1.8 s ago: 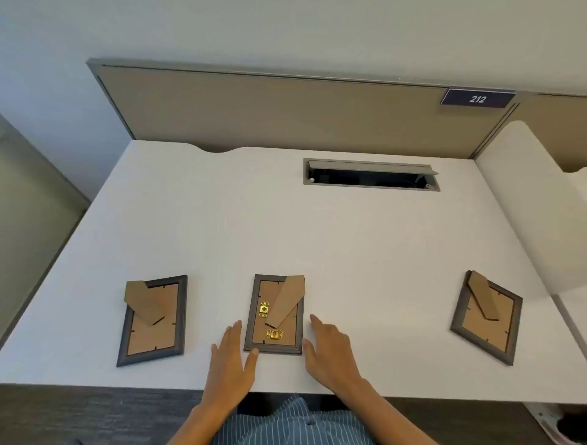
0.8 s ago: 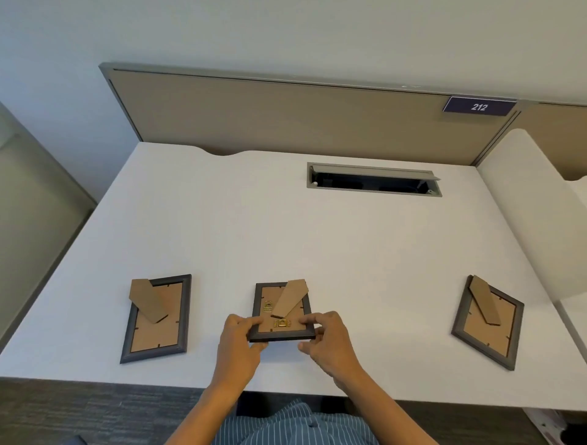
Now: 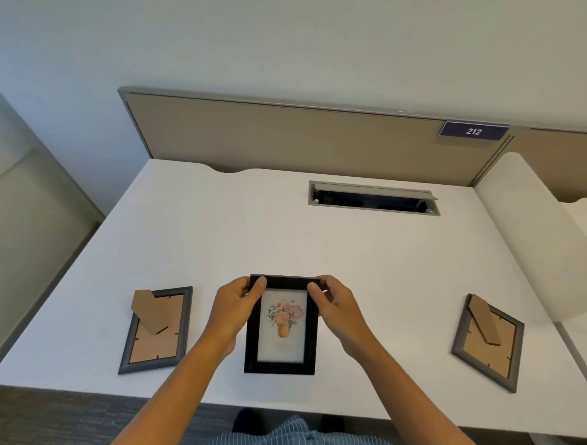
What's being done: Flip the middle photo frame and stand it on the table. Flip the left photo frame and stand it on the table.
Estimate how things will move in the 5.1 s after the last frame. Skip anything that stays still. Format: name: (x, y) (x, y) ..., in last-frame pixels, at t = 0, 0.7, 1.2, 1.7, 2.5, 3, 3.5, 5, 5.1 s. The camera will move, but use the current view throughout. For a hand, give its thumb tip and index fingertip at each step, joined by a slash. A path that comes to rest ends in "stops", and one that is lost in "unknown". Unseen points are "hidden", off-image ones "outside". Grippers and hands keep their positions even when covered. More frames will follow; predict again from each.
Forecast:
black photo frame with flower pot picture: (283, 325) (299, 321) (320, 310) (338, 297) (337, 289) stops
left hand: (262, 278)/(267, 282) (278, 273)/(283, 280) (309, 270)/(314, 274) (328, 264)/(332, 266) (326, 256)/(330, 258) (314, 267)/(314, 263) (280, 268)/(262, 241) (135, 355)/(110, 336) (136, 356)/(111, 337)
right hand: (312, 282)/(307, 288) (335, 279)/(310, 296) (366, 269)/(330, 288) (366, 266)/(346, 283) (362, 263)/(343, 278) (376, 255)/(358, 277) (363, 254)/(375, 242) (174, 357)/(187, 329) (172, 360)/(185, 330)

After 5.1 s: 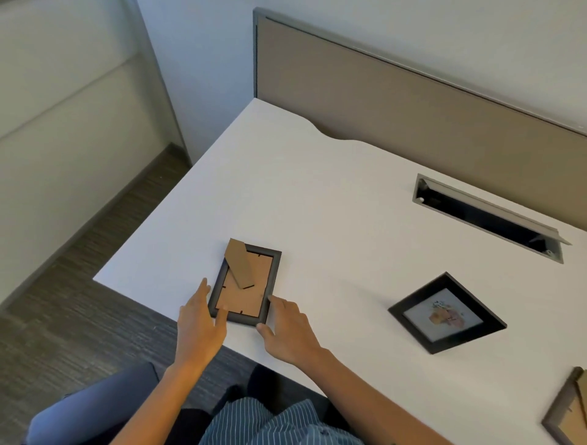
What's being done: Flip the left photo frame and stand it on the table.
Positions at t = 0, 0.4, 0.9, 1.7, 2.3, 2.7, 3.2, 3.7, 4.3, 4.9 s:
black photo frame with birthday picture: (245, 284) (244, 279) (257, 273) (295, 278) (316, 285) (339, 285) (358, 279) (362, 274) (361, 269) (360, 268)
left hand: (225, 306)/(206, 279) (226, 320)/(210, 275) (241, 298)/(233, 272) (274, 229)/(279, 239) (297, 239)/(302, 247) (329, 243)/(332, 247) (349, 242)/(350, 242) (354, 237)/(355, 236) (353, 233)/(355, 234) (358, 231)/(352, 228)
right hand: (259, 324)/(271, 296) (244, 329)/(261, 291) (275, 305)/(279, 280) (336, 234)/(326, 247) (365, 256)/(332, 266) (402, 269)/(354, 272) (422, 268)/(376, 268) (418, 265)/(380, 264) (415, 259)/(376, 259) (411, 262)/(383, 261)

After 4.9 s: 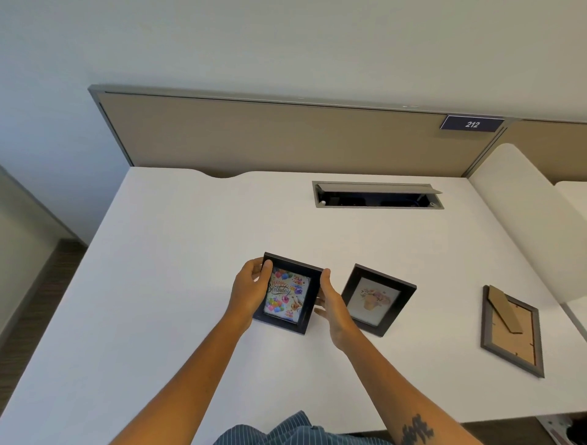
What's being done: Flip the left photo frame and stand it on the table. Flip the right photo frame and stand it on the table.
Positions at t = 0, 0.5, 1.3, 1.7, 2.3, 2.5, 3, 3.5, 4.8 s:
brown photo frame with donut picture: (513, 330) (513, 330) (513, 330) (513, 330) (513, 330) (509, 329) (514, 329) (524, 315) (529, 332)
left hand: (268, 262)/(265, 260) (288, 261)/(258, 231) (447, 257)/(420, 217) (509, 298)/(483, 261) (510, 354)/(478, 318) (503, 362)/(484, 319) (501, 367)/(496, 323) (498, 323)/(496, 304) (516, 277)/(516, 294)
right hand: (324, 269)/(306, 276) (319, 279)/(334, 251) (444, 263)/(456, 237) (498, 298)/(508, 280) (517, 353)/(531, 346) (517, 350)/(531, 343) (531, 356)/(529, 337) (547, 335)/(546, 319) (580, 291)/(544, 308)

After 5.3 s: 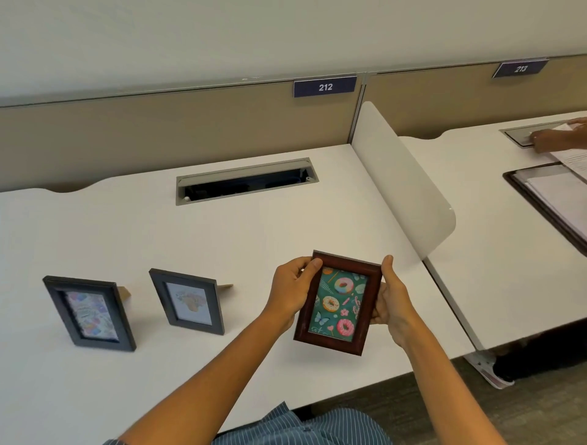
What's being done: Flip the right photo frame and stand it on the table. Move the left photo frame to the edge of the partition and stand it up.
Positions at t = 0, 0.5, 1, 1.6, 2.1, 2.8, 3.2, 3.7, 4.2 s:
brown photo frame with donut picture: (338, 304) (333, 285) (331, 271) stops
left hand: (316, 259)/(323, 265) (309, 253)/(316, 252) (309, 240)/(315, 242) (310, 239)/(314, 245) (322, 250)/(302, 227) (206, 220)/(187, 186) (59, 241)/(46, 218) (25, 293)/(32, 281) (41, 297)/(61, 300)
right hand: (388, 255)/(347, 282) (374, 250)/(342, 264) (367, 244)/(343, 255) (366, 240)/(341, 254) (365, 236)/(370, 232) (238, 215)/(252, 193) (110, 234)/(120, 206) (61, 283)/(96, 257) (93, 277)/(122, 291)

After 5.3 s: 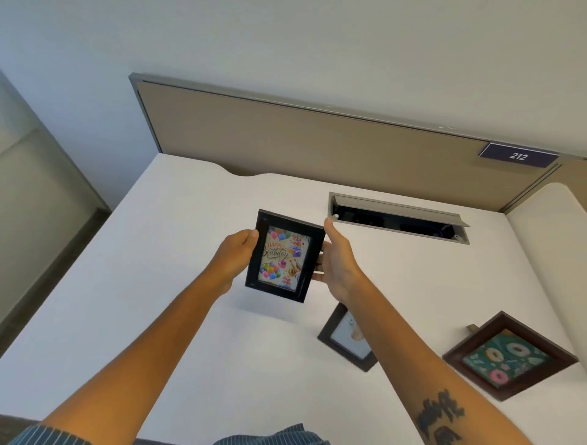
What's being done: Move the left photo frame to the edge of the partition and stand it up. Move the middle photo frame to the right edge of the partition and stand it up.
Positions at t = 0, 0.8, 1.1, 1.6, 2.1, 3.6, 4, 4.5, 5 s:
black photo frame with flower pot picture: (355, 334) (355, 334) hidden hidden hidden (360, 333) (360, 334) (369, 325) (431, 272)
black photo frame with birthday picture: (284, 257) (318, 186) (318, 182) (315, 185) (312, 187) stops
left hand: (253, 232)/(263, 245) (296, 167)/(299, 176) (300, 164)/(301, 171) (295, 168)/(296, 173) (297, 169)/(293, 173) (340, 297)/(350, 309) (343, 300)/(351, 313) (350, 293)/(359, 304) (415, 240)/(424, 252)
right hand: (326, 223)/(299, 241) (348, 156)/(330, 173) (347, 156)/(333, 169) (341, 159)/(330, 173) (343, 161)/(327, 178) (418, 312)/(383, 322) (413, 314)/(372, 319) (411, 302)/(381, 310) (475, 250)/(446, 258)

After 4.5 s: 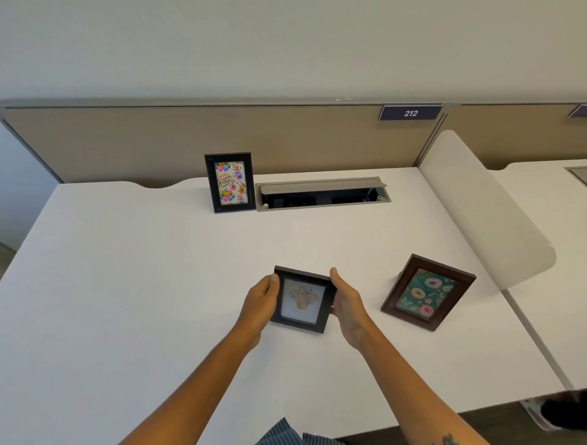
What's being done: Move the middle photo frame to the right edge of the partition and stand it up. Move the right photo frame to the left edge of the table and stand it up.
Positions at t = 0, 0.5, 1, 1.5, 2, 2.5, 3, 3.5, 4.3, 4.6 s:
black photo frame with flower pot picture: (302, 300) (347, 235) (407, 191) (423, 178) stops
left hand: (275, 276)/(286, 283) (323, 210)/(333, 219) (391, 166)/(398, 177) (414, 153)/(408, 161) (409, 154)/(401, 161) (407, 154)/(399, 161) (390, 216)/(388, 217) (387, 261)/(393, 268) (400, 280)/(402, 280) (392, 279)/(399, 280)
right hand: (330, 268)/(310, 283) (376, 206)/(357, 219) (436, 162)/(420, 174) (450, 153)/(437, 162) (443, 152)/(430, 160) (446, 155)/(438, 165) (459, 230)/(440, 238) (478, 268)/(440, 278) (471, 275)/(434, 282) (465, 269)/(426, 275)

